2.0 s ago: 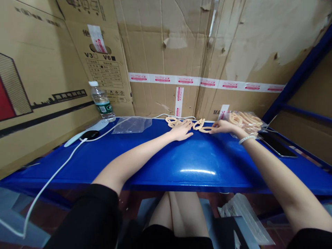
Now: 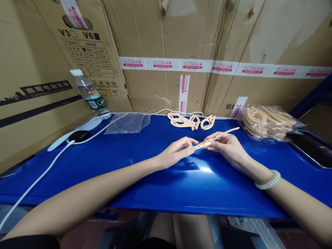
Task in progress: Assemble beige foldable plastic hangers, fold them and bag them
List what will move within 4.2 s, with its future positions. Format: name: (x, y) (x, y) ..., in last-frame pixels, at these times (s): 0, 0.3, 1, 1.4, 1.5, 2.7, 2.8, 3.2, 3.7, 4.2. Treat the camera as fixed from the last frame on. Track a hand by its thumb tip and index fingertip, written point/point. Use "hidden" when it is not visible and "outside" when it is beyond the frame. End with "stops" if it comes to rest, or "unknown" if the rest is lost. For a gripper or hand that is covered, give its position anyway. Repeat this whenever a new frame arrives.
beige foldable hanger: (200, 145) (189, 156) (189, 160) (187, 162) (187, 162) (183, 149) (184, 149) (186, 150) (189, 150) (188, 144)
left hand: (197, 148)/(192, 152) (198, 150)/(191, 151) (197, 149)/(198, 156) (196, 149)/(194, 158) (196, 149)/(193, 158) (186, 139)/(191, 135) (186, 139)/(191, 135) (188, 138)/(192, 133) (195, 140)/(194, 141) (191, 133)/(189, 143)
right hand: (208, 143)/(208, 140) (203, 147)/(201, 145) (204, 147)/(200, 148) (206, 150)/(200, 154) (206, 151)/(200, 156) (220, 142)/(217, 133) (220, 142)/(217, 134) (199, 162)/(191, 154) (195, 160)/(194, 159) (198, 153)/(202, 157)

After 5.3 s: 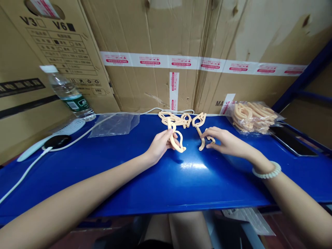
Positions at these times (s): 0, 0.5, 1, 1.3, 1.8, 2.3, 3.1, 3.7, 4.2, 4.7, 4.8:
beige foldable hanger: (175, 138) (175, 137) (171, 135) (168, 132) (180, 136) (178, 137) (179, 137) (185, 149) (181, 154) (165, 148) (166, 148)
left hand: (174, 127)/(176, 137) (178, 136)/(176, 135) (173, 133)/(172, 135) (170, 131)/(170, 132) (180, 138)/(181, 130) (178, 135)/(177, 131) (177, 137)/(180, 133) (181, 149)/(181, 150) (181, 151)/(179, 154) (172, 131)/(175, 135) (170, 131)/(174, 134)
right hand: (207, 145)/(201, 140) (209, 143)/(207, 139) (204, 151)/(203, 149) (206, 146)/(204, 146) (191, 159)/(179, 154) (192, 160)/(181, 156) (198, 137)/(197, 131) (190, 150)/(191, 158) (189, 157)/(197, 164) (215, 124)/(213, 125) (214, 126)/(210, 126)

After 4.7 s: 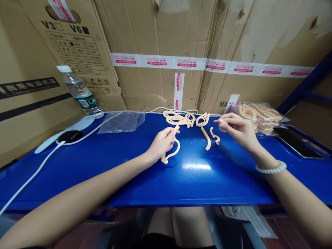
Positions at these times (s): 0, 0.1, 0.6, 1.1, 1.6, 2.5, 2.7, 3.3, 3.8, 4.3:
beige foldable hanger: (170, 145) (171, 145) (172, 145) (173, 141) (179, 145) (178, 139) (172, 140) (170, 139) (168, 137) (175, 135)
small beige hanger clip: (220, 122) (219, 125) (219, 137) (218, 137) (216, 138) hidden hidden hidden hidden hidden
beige hanger hook: hidden hidden hidden hidden hidden hidden hidden hidden (200, 142) (192, 139)
left hand: (177, 130)/(180, 134) (175, 130)/(178, 132) (172, 128)/(174, 129) (170, 128)/(171, 129) (180, 133)/(180, 131) (191, 153)/(190, 153) (189, 152)/(189, 153) (189, 153)/(187, 157) (189, 148)/(187, 150) (174, 140)/(182, 142)
right hand: (219, 123)/(216, 124) (218, 126)/(214, 125) (220, 136)/(211, 137) (219, 134)/(209, 134) (192, 157)/(187, 155) (192, 157)/(192, 151) (192, 158)/(194, 152) (192, 161)/(193, 156) (197, 145)/(197, 143) (195, 148)/(192, 147)

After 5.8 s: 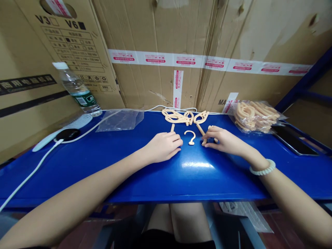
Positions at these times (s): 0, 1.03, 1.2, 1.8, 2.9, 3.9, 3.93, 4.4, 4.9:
beige foldable hanger: (176, 118) (176, 118) (176, 118) (176, 118) (203, 122) (188, 132) (188, 132) (190, 141) (185, 158)
beige hanger arm: (201, 132) (203, 134) (203, 133) (203, 131) (205, 126) stops
left hand: (181, 147)/(179, 147) (179, 144)/(178, 143) (192, 159)/(195, 147) (189, 155)/(192, 142) (197, 128)/(206, 116) (176, 126)/(173, 124) (176, 126)/(173, 123) (189, 139)/(188, 137) (194, 149)/(195, 151)
right hand: (205, 144)/(203, 141) (213, 139)/(211, 133) (207, 142)/(205, 138) (202, 142)/(201, 140) (206, 132)/(203, 129) (210, 127)/(211, 129) (211, 126)/(212, 129) (204, 136)/(203, 135) (198, 146)/(197, 146)

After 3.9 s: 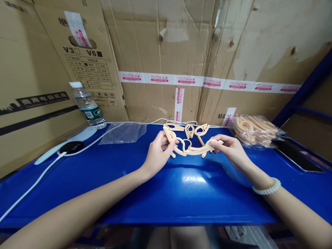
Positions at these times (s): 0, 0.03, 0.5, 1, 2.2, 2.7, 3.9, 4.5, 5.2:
beige foldable hanger: (188, 147) (188, 148) (190, 156) (185, 174) (180, 175) (182, 169) (188, 157) (181, 153) (182, 160)
small beige hanger clip: hidden hidden hidden hidden (217, 142) (218, 145) (219, 148) stops
beige hanger arm: hidden hidden hidden hidden hidden hidden hidden (215, 144) (204, 148)
left hand: (176, 141)/(173, 138) (176, 141)/(173, 138) (189, 155)/(188, 151) (194, 165)/(196, 167) (193, 157)/(193, 160) (188, 152)/(190, 150) (189, 154)/(188, 157) (185, 147)/(182, 156) (186, 150)/(183, 161)
right hand: (209, 142)/(210, 144) (210, 141)/(211, 143) (204, 151)/(203, 149) (198, 161)/(197, 161) (218, 142)/(218, 133) (213, 141)/(211, 133) (193, 166)/(191, 166) (198, 163)/(196, 167) (204, 151)/(200, 153)

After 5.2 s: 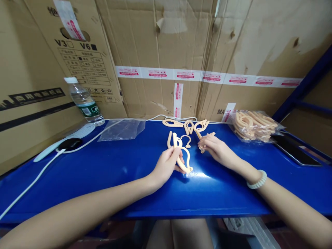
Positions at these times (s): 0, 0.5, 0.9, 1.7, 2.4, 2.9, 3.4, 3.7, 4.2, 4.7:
beige foldable hanger: (181, 155) (179, 153) (181, 147) (184, 145) (185, 147) (185, 145) (188, 157) (187, 158) (175, 157) (175, 152)
left hand: (186, 145)/(182, 157) (182, 144)/(182, 152) (186, 148)/(186, 144) (184, 148)/(185, 142) (183, 146)/(186, 140) (178, 146)/(183, 140) (184, 157)/(183, 157) (186, 158)/(181, 162) (181, 145)/(182, 153) (174, 136)/(175, 139)
right hand: (204, 146)/(199, 148) (200, 151)/(197, 152) (200, 153)/(192, 142) (197, 161)/(186, 155) (203, 155)/(193, 142) (201, 144)/(198, 138) (194, 157)/(194, 164) (193, 158)/(199, 170) (207, 141)/(205, 146) (217, 142)/(209, 143)

